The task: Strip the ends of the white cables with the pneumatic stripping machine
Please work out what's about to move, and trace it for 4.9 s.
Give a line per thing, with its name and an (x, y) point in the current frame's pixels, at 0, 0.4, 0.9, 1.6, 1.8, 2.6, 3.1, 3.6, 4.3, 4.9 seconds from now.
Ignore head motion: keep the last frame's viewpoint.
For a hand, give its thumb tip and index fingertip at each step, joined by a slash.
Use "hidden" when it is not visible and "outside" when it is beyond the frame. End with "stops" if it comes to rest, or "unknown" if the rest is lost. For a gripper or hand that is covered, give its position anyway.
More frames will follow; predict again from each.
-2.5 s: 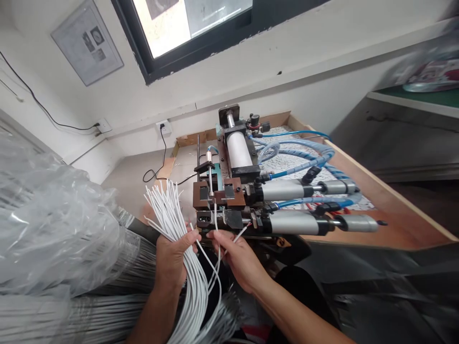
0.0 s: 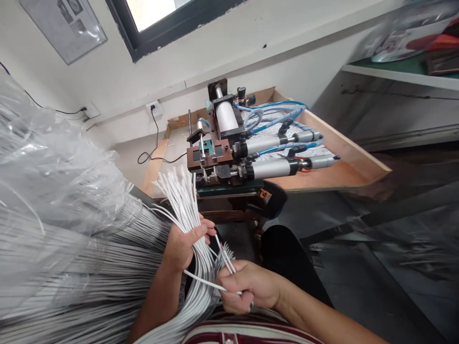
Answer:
bundle of white cables: (196, 244) (201, 249) (190, 232) (181, 205) (182, 199) (193, 204) (190, 205) (197, 216) (189, 221) (186, 219)
white cable: (230, 266) (227, 256) hidden hidden hidden hidden hidden hidden hidden hidden
white cable: (227, 266) (223, 257) hidden hidden hidden hidden hidden hidden hidden hidden
white cable: (215, 286) (212, 271) hidden hidden hidden hidden hidden hidden hidden hidden
white cable: hidden hidden hidden (211, 194) (211, 188) (215, 197) (217, 206) hidden hidden hidden
white cable: hidden hidden hidden hidden hidden (202, 183) (209, 189) (214, 188) (230, 195) (231, 202)
left hand: (207, 226)/(203, 217) (215, 235)/(209, 232) (193, 213)/(189, 211) (183, 184)/(179, 185) (182, 182)/(180, 182) (202, 195)/(198, 191) (198, 194)/(193, 191) (212, 213)/(205, 201) (193, 208)/(189, 205) (192, 206)/(187, 204)
right hand: (226, 281)/(241, 299) (221, 269)/(237, 284) (238, 224)/(242, 228) (210, 185)/(207, 192) (209, 179)/(206, 186) (202, 186)/(199, 194) (209, 183)/(205, 189) (200, 183)/(197, 194) (212, 194)/(207, 203) (213, 200)/(208, 207)

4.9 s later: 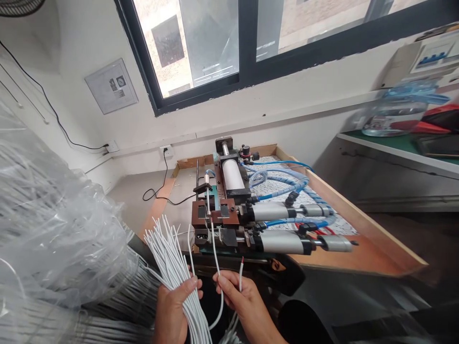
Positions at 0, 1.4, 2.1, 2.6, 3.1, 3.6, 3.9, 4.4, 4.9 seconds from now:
bundle of white cables: (186, 294) (193, 288) (188, 281) (185, 278) (187, 269) (187, 263) (187, 268) (188, 277) (196, 312)
white cable: (240, 281) (226, 265) hidden hidden hidden hidden hidden hidden hidden
white cable: (218, 272) (222, 257) (236, 255) (229, 257) (242, 265) (237, 250) (235, 249) (241, 282) (260, 320)
white cable: (191, 258) (202, 260) (215, 258) (215, 263) (233, 259) (235, 249) (231, 248) (241, 273) (253, 301)
white cable: hidden hidden hidden hidden (213, 263) (215, 253) (212, 256) (213, 282) (220, 332)
left hand: (195, 276)/(189, 271) (204, 274)/(200, 270) (194, 261)/(191, 263) (190, 258)/(187, 256) (192, 249)/(188, 246) (193, 244)/(188, 242) (192, 249)/(189, 247) (196, 258)/(192, 252) (209, 291)/(204, 287)
right hand: (219, 275)/(213, 281) (205, 266)/(202, 278) (214, 250)/(210, 258) (204, 264)/(202, 274) (212, 262)/(208, 266) (213, 242)/(210, 246) (210, 246)/(207, 249) (213, 278)/(209, 286) (240, 308)/(222, 312)

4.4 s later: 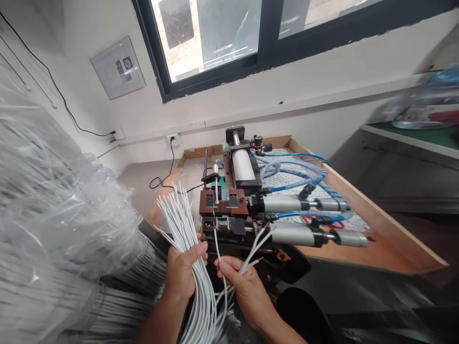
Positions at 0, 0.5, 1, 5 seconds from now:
bundle of white cables: (196, 260) (203, 291) (210, 307) (201, 320)
white cable: (248, 268) (264, 302) hidden hidden
white cable: (248, 260) (259, 285) (254, 338) hidden
white cable: (220, 266) (226, 310) (228, 318) hidden
left hand: (205, 243)/(201, 237) (216, 274)/(212, 270) (222, 291)/(217, 284) (221, 309)/(213, 297)
right hand: (220, 262)/(216, 269) (246, 291)/(227, 293) (242, 338)/outside unknown

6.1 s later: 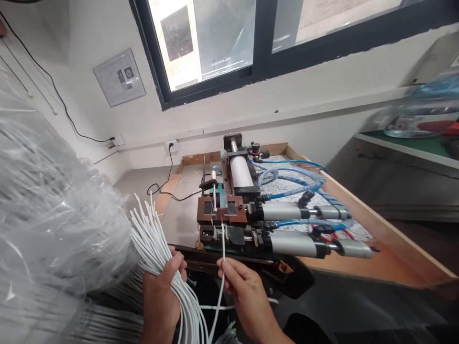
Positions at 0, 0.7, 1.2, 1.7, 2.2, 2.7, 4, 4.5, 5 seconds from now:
bundle of white cables: (172, 277) (181, 264) (192, 279) (199, 298) (195, 281) (191, 277) (199, 290) (194, 293) (194, 288)
white cable: (224, 263) (220, 251) hidden hidden hidden hidden hidden hidden hidden
white cable: hidden hidden hidden hidden (217, 257) (221, 254) (239, 265) (231, 259) (246, 267)
white cable: hidden hidden hidden hidden (203, 247) (196, 242) (222, 266) (221, 256) (242, 258)
white cable: hidden hidden hidden hidden hidden hidden hidden (200, 261) (221, 259)
left hand: (181, 255)/(173, 251) (187, 246)/(182, 243) (199, 261)/(194, 260) (207, 273)/(201, 267) (207, 269)/(202, 260) (201, 260)/(194, 255) (206, 274)/(202, 269) (206, 276)/(199, 271) (202, 273)/(197, 268)
right hand: (221, 263)/(215, 268) (219, 243)/(214, 251) outside/(224, 314) (235, 304)/(222, 310) (217, 252)/(214, 263) (219, 240)/(220, 251) (221, 249)/(215, 251) (210, 254)/(204, 264) (220, 261)/(214, 259)

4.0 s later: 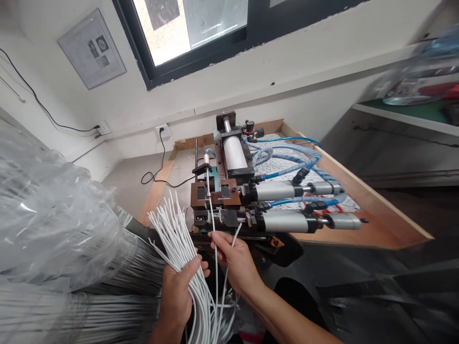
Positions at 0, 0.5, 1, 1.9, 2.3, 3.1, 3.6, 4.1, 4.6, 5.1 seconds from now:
bundle of white cables: (194, 273) (189, 276) (189, 272) (186, 270) (188, 266) (187, 257) (187, 257) (192, 264) (187, 263) (186, 267)
white cable: (232, 247) (224, 242) (239, 248) (241, 263) hidden hidden hidden hidden hidden hidden
white cable: (216, 248) (214, 240) (234, 241) (232, 250) hidden hidden hidden hidden hidden hidden
white cable: hidden (194, 246) (214, 243) (217, 254) hidden hidden hidden hidden hidden hidden
white cable: hidden hidden hidden hidden hidden (211, 234) (213, 236) (225, 244) (244, 264) (243, 266)
white cable: hidden hidden hidden hidden hidden hidden hidden (205, 237) (219, 252) (216, 256)
left hand: (200, 258)/(197, 253) (200, 260)/(194, 256) (196, 257)/(192, 253) (195, 254)/(188, 250) (196, 250)/(192, 247) (195, 243)/(190, 238) (196, 244)/(192, 240) (203, 253)/(200, 243) (193, 246)/(192, 246) (193, 250)/(190, 248)
right hand: (214, 233)/(209, 235) (202, 239)/(198, 249) (213, 245)/(208, 243) (218, 264)/(216, 274) (223, 267)/(219, 256) (212, 227)/(208, 227) (212, 228)/(208, 228) (206, 239)/(205, 245) (219, 261)/(215, 258) (216, 262)/(211, 261)

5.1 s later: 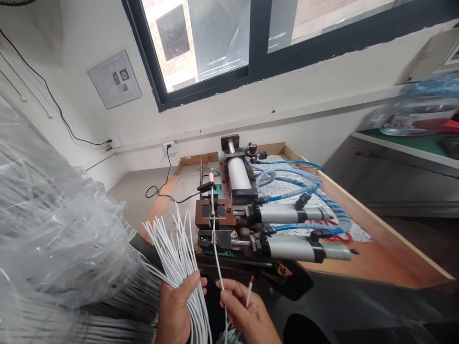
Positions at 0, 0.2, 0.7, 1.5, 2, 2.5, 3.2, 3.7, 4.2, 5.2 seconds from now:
white cable: (221, 281) (218, 282) (223, 299) hidden hidden hidden hidden hidden hidden hidden
white cable: hidden hidden (206, 258) (219, 263) (250, 290) (259, 300) (251, 281) hidden hidden hidden
white cable: hidden hidden hidden (206, 265) (220, 284) (225, 287) (222, 281) hidden hidden hidden
white cable: hidden hidden hidden hidden hidden hidden hidden hidden (217, 264) (234, 263)
left hand: (198, 272)/(194, 270) (199, 274)/(195, 271) (207, 280)/(203, 269) (210, 288)/(205, 275) (199, 274)/(196, 270) (198, 274)/(193, 273) (199, 278)/(196, 276) (202, 277)/(197, 273) (196, 271)/(193, 268) (194, 267)/(195, 264)
right hand: (221, 288)/(215, 286) (217, 296)/(216, 307) (208, 263)/(204, 271) (209, 254)/(204, 264) (219, 290)/(219, 302) (225, 292)/(223, 303) (222, 278)/(223, 293) unknown

